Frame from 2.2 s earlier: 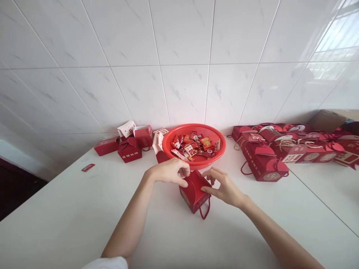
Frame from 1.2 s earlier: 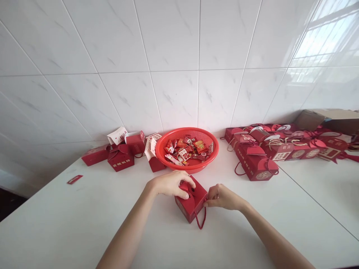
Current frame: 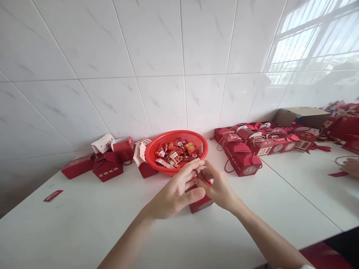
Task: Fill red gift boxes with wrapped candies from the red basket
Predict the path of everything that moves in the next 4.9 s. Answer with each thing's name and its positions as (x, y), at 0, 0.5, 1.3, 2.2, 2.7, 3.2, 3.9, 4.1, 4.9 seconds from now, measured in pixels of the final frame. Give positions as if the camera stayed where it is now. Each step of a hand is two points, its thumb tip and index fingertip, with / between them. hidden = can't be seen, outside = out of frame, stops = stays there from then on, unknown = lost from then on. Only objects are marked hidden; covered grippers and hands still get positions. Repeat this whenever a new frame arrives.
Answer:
red gift box with cord handles and gold emblem: (200, 198) (285, 172) (296, 159) (289, 150) stops
red gift box with rounded slotted flaps: (107, 167) (107, 167) (107, 167) (107, 167) (107, 167) (110, 167) (157, 200) (170, 198) (188, 205)
left hand: (206, 190)/(205, 160) (239, 227)/(231, 229) (245, 255)/(238, 254) (242, 255)/(239, 254) (143, 151)/(147, 149) (110, 162)/(108, 155) (159, 175)/(165, 171) (170, 174)/(181, 171) (180, 177)/(189, 181)
right hand: (196, 181)/(196, 172) (293, 141)/(297, 137) (288, 158)/(292, 149) unknown

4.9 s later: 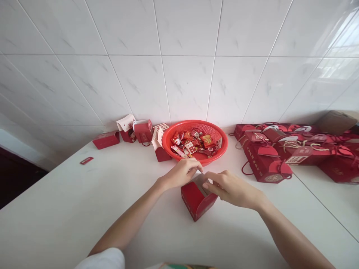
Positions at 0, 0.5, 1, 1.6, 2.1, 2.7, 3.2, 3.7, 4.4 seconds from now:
red gift box with rounded slotted flaps: (199, 197) (199, 201) (194, 204) (200, 192) (200, 186) (197, 187) stops
left hand: (195, 169)/(203, 175) (203, 180)/(198, 183) (177, 225)/(199, 179) (189, 205)/(203, 175) (190, 198)/(193, 183) (183, 140)/(186, 139) (196, 149)/(194, 147) (203, 140)/(205, 136) (182, 137)/(185, 137)
right hand: (205, 183)/(208, 191) (206, 179)/(211, 178) (203, 199)/(211, 187) (212, 201)/(211, 174) (213, 192)/(207, 164) (205, 132)/(206, 137) (204, 138)/(203, 139) (202, 138)/(202, 137) (204, 141)/(207, 141)

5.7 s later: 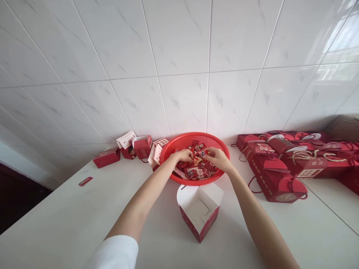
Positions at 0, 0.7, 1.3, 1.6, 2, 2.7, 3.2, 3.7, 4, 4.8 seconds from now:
bunch of red wrapped candies: (203, 153) (212, 147) (218, 141) (217, 142) (218, 142) (212, 143) (218, 143) stops
left hand: (190, 163)/(193, 162) (199, 160)/(196, 162) (207, 152)/(212, 154) (207, 164)/(209, 160) (204, 152)/(205, 151) (202, 144)/(211, 138) (198, 157)/(198, 157) (203, 169)/(203, 166) (206, 158)/(202, 156) (197, 142)/(198, 143)
right hand: (203, 156)/(205, 156) (211, 149)/(212, 147) (216, 144)/(218, 144) (215, 145)/(217, 144) (216, 143)/(216, 143) (213, 144)/(212, 144) (217, 142)/(217, 143) stops

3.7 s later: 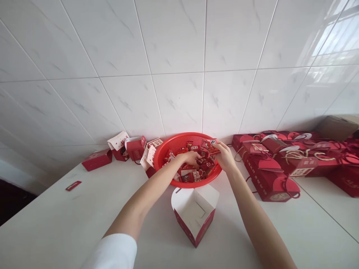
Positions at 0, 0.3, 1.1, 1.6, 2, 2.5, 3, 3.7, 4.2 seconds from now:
pink wrapped candy: hidden hidden hidden hidden (196, 171) (194, 155) hidden hidden hidden
left hand: (198, 170)/(199, 167) (201, 159)/(197, 157) (192, 143)/(194, 144) (188, 178)/(192, 169) (193, 170)/(189, 168) (192, 150)/(192, 152) (194, 151)/(196, 150) (197, 160)/(203, 152) (196, 143)/(193, 142)

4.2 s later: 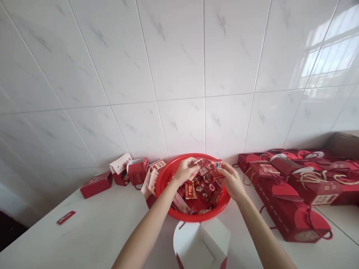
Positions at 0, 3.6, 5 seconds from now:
red gift box with rounded slotted flaps: (201, 248) outside outside
bunch of red wrapped candies: (216, 167) outside hidden
right hand: (217, 168)/(216, 166) outside/(221, 254) (229, 268)/(222, 242)

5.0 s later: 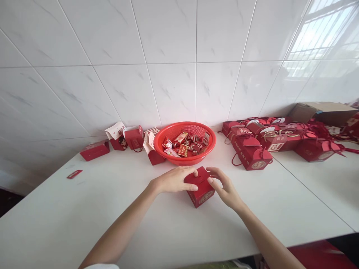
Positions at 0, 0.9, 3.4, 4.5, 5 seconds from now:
red gift box with rounded slotted flaps: (200, 187) (216, 183) (301, 149) stops
red gift box with cord handles and white label: (134, 137) (134, 137) (134, 137) (135, 137) (150, 150)
left hand: (199, 188)/(197, 179) (207, 176)/(215, 171) (217, 193)/(219, 191) (136, 126)/(133, 133) unknown
right hand: (209, 178)/(205, 169) (208, 187)/(212, 171) unknown

